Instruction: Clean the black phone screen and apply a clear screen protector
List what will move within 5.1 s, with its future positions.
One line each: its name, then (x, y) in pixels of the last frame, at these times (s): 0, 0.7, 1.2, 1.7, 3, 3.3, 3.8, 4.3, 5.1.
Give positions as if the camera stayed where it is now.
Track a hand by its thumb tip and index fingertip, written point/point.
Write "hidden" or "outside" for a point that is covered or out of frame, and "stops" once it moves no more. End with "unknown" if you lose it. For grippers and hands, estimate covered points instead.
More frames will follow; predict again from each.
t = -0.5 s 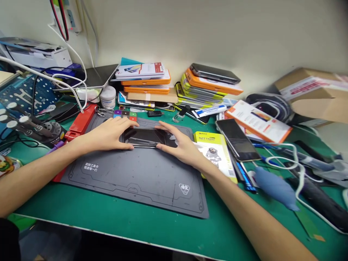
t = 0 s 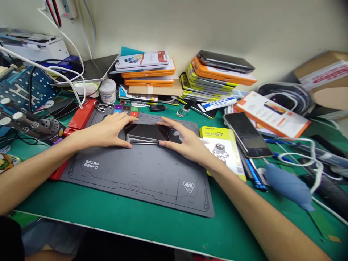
left hand: (132, 147)/(137, 121) (127, 131)/(128, 126) (129, 131)/(128, 126) (128, 132)/(128, 126) (131, 130)/(127, 126) (131, 130)/(127, 126) (131, 130)/(127, 125) (130, 130)/(128, 126) (131, 145)/(128, 126)

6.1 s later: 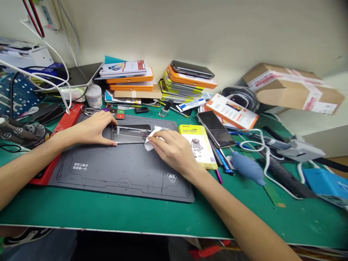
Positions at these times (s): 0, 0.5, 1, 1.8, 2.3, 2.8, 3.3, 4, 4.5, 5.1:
white cleaning wipe: (152, 139) (149, 137) (148, 142) (146, 135) (147, 140) (145, 142) (144, 137) (139, 132) (138, 133) (136, 141)
right hand: (152, 141)/(146, 141) (150, 142)/(143, 142) (150, 142)/(144, 143) (148, 139)/(141, 136) (148, 146)/(141, 142) (147, 146)/(141, 140) (141, 152)/(137, 138) (138, 145)/(132, 132) (135, 147)/(130, 135) (132, 155)/(129, 141)

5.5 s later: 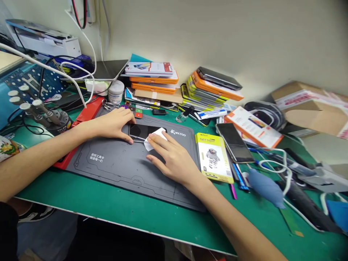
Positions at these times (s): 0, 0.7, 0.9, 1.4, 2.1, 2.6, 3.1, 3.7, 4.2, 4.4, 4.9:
black smartphone: (147, 134) (142, 133) (146, 133) (145, 135) (144, 134) (141, 133) (142, 133) (139, 134) (138, 134) (139, 135) (135, 133)
white cleaning wipe: (154, 138) (145, 129) (146, 135) (142, 136) (146, 137) (141, 139) (146, 136) (145, 130) (143, 131) (147, 131) (141, 127)
right hand: (147, 154)/(144, 139) (140, 144)/(136, 130) (138, 155)/(137, 135) (135, 154)/(133, 135) (143, 153)/(137, 140) (136, 151)/(132, 138) (141, 152)/(138, 138) (142, 141)/(140, 130) (140, 139)/(136, 130) (142, 138)/(139, 131) (139, 136)/(136, 128)

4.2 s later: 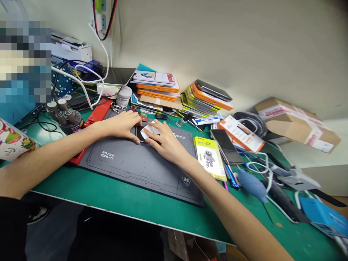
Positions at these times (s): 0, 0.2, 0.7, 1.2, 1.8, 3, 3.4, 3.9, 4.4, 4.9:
black smartphone: (144, 135) (145, 136) (141, 134) (144, 133) (149, 135) (145, 135) (138, 133) (150, 135) (156, 133) (157, 132)
white cleaning wipe: (149, 132) (152, 133) (147, 129) (148, 137) (157, 136) (151, 132) (143, 131) (159, 136) (185, 136) hidden
left hand: (141, 144)/(139, 128) (141, 145)/(139, 128) (142, 144)/(138, 128) (144, 141)/(138, 127) (142, 144)/(138, 127) (142, 144)/(139, 128) (143, 141)/(138, 128) (139, 143)/(139, 126) (140, 141)/(145, 123) (145, 130)/(146, 120)
right hand: (146, 140)/(141, 131) (148, 139)/(145, 133) (145, 137)/(142, 130) (147, 148)/(142, 138) (152, 147)/(147, 138) (149, 138)/(144, 131) (140, 137)/(138, 128) (158, 143)/(152, 135) (189, 134)/(183, 128) (177, 136)/(172, 138)

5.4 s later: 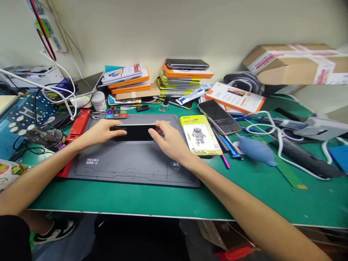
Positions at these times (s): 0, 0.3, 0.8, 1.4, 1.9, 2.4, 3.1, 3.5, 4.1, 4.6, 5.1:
black smartphone: (135, 133) (136, 135) (135, 139) stops
left hand: (128, 133)/(124, 132) (130, 132)/(119, 138) (129, 132)/(122, 140) (129, 137)/(124, 141) (124, 138)/(127, 140) (126, 133)/(119, 141) (128, 135)/(121, 142) (129, 138)/(126, 139) (130, 144)/(131, 136) (128, 141)/(131, 135) (126, 147)/(132, 134)

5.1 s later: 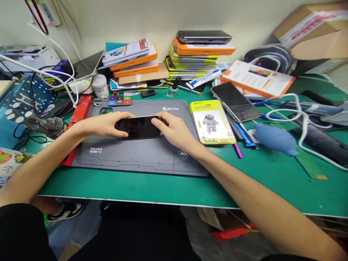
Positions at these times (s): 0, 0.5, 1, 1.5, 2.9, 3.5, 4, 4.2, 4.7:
white cleaning wipe: hidden hidden hidden (162, 126) (122, 137) (147, 131) (146, 124) (147, 122) (151, 129)
left hand: (129, 136)/(135, 123) (132, 133)/(133, 124) (129, 131)/(133, 125) (127, 116)/(131, 117) (120, 119)/(131, 121) (116, 106)/(121, 109) (117, 109)/(113, 119) stops
right hand: (153, 120)/(153, 124) (153, 120)/(154, 124) (153, 119)/(150, 122) (160, 121)/(161, 122) (127, 143)/(121, 142) (152, 140)/(148, 138) (152, 141)/(143, 125) (152, 142)/(143, 123) (156, 143)/(147, 134)

